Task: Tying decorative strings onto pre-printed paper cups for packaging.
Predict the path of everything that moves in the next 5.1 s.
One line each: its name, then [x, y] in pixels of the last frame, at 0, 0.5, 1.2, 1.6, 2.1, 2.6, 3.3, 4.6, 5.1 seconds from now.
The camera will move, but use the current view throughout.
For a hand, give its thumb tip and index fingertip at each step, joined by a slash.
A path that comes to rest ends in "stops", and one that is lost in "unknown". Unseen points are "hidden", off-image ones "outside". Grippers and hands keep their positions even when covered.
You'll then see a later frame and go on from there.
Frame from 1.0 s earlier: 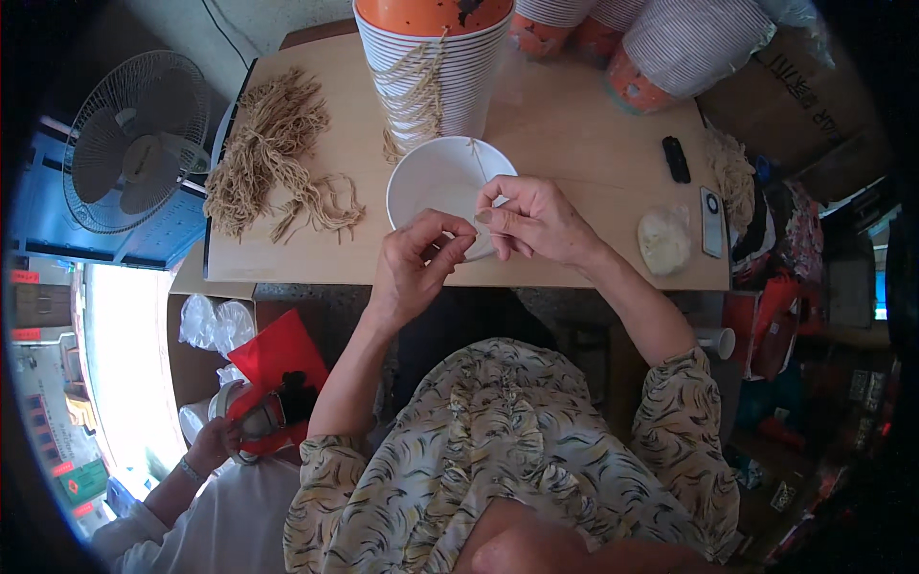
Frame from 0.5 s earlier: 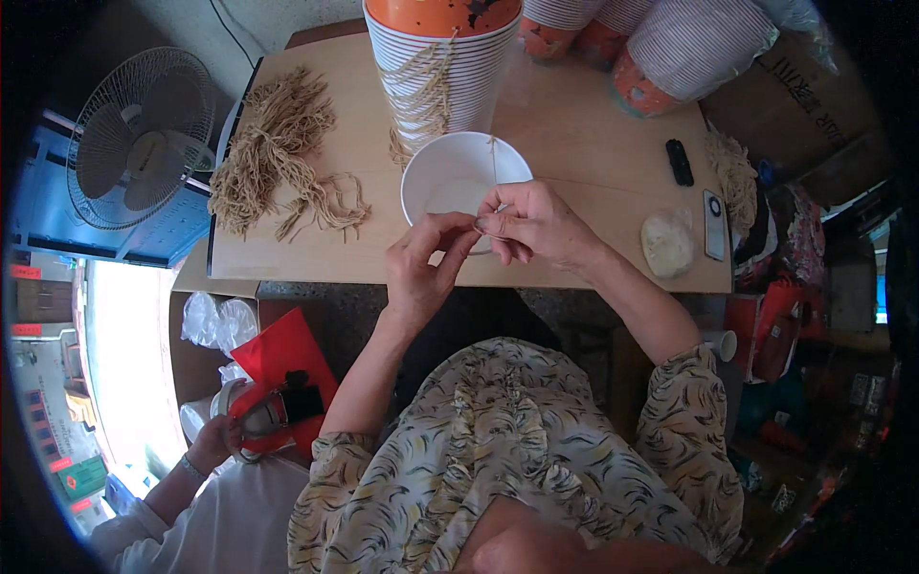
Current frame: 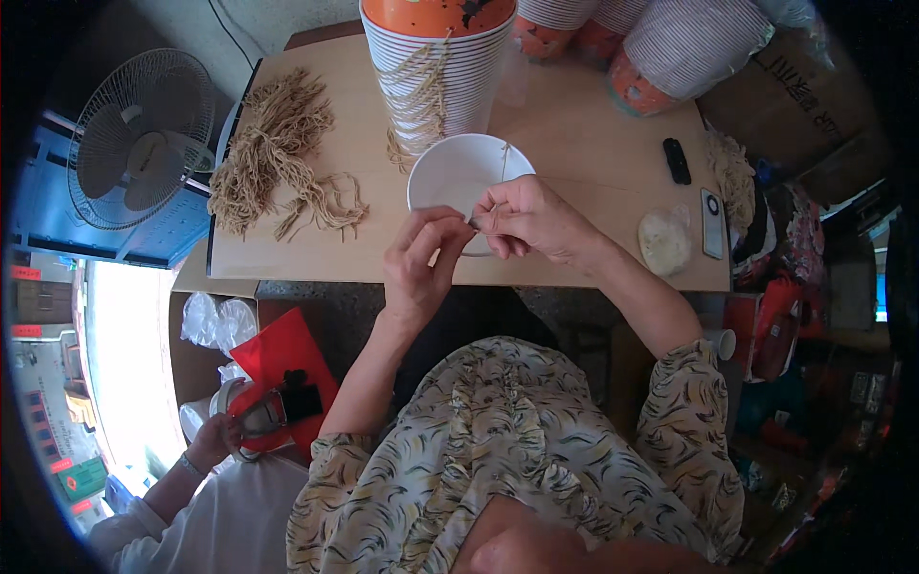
tan twine handle string: [497, 192] [491, 185] [479, 221] [484, 224] [487, 221] [488, 215] [486, 214] [492, 216] [496, 203]
left hand: [465, 232]/[463, 226] [453, 216]/[458, 214] [464, 229]/[469, 222] [467, 230]/[470, 226] [473, 234]/[475, 226] [473, 232]/[474, 226] [474, 231]/[478, 226] [478, 234]/[477, 224] [481, 232]/[485, 211]
right hand: [476, 220]/[481, 229] [511, 205]/[507, 184] [482, 237]/[487, 226] [483, 238]/[491, 230] [491, 231]/[496, 229] [489, 230]/[492, 227] [494, 202]/[485, 202] [496, 217]/[494, 218] [499, 212]/[497, 210]

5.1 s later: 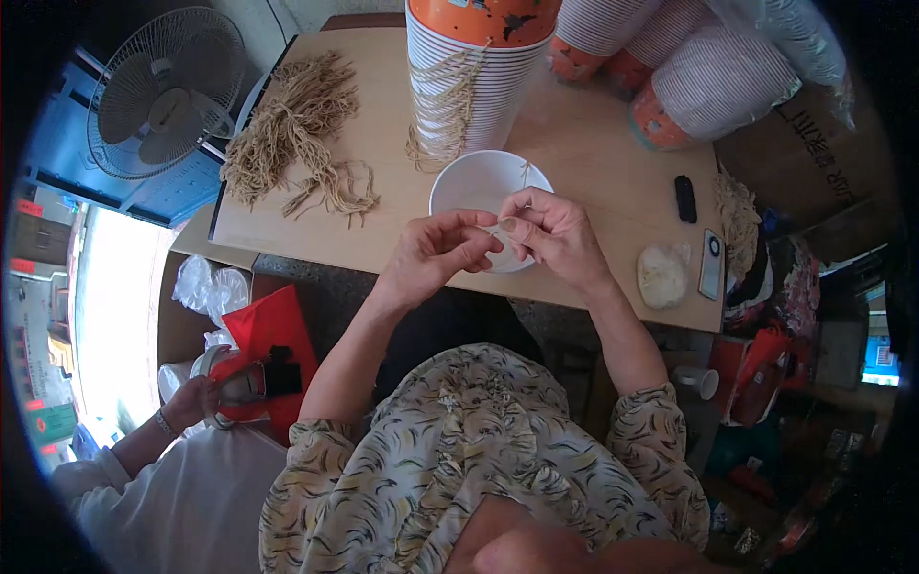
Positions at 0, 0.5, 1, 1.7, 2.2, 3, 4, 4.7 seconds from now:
orange Halloween paper cup with white inside: [491, 205] [491, 214] [480, 230] [594, 162] hidden outside outside outside
tan twine handle string: [504, 215] [535, 231] [430, 228] [450, 236] hidden [463, 47] [453, 79] hidden
left hand: [485, 241]/[492, 221] [476, 260]/[473, 257] [449, 276]/[451, 266] [458, 266]/[464, 249] outside [392, 30]/[404, 36] [389, 48]/[395, 57] outside
right hand: [505, 224]/[503, 222] [555, 228]/[556, 233] [460, 192]/[445, 143] [659, 295]/[674, 143] unknown

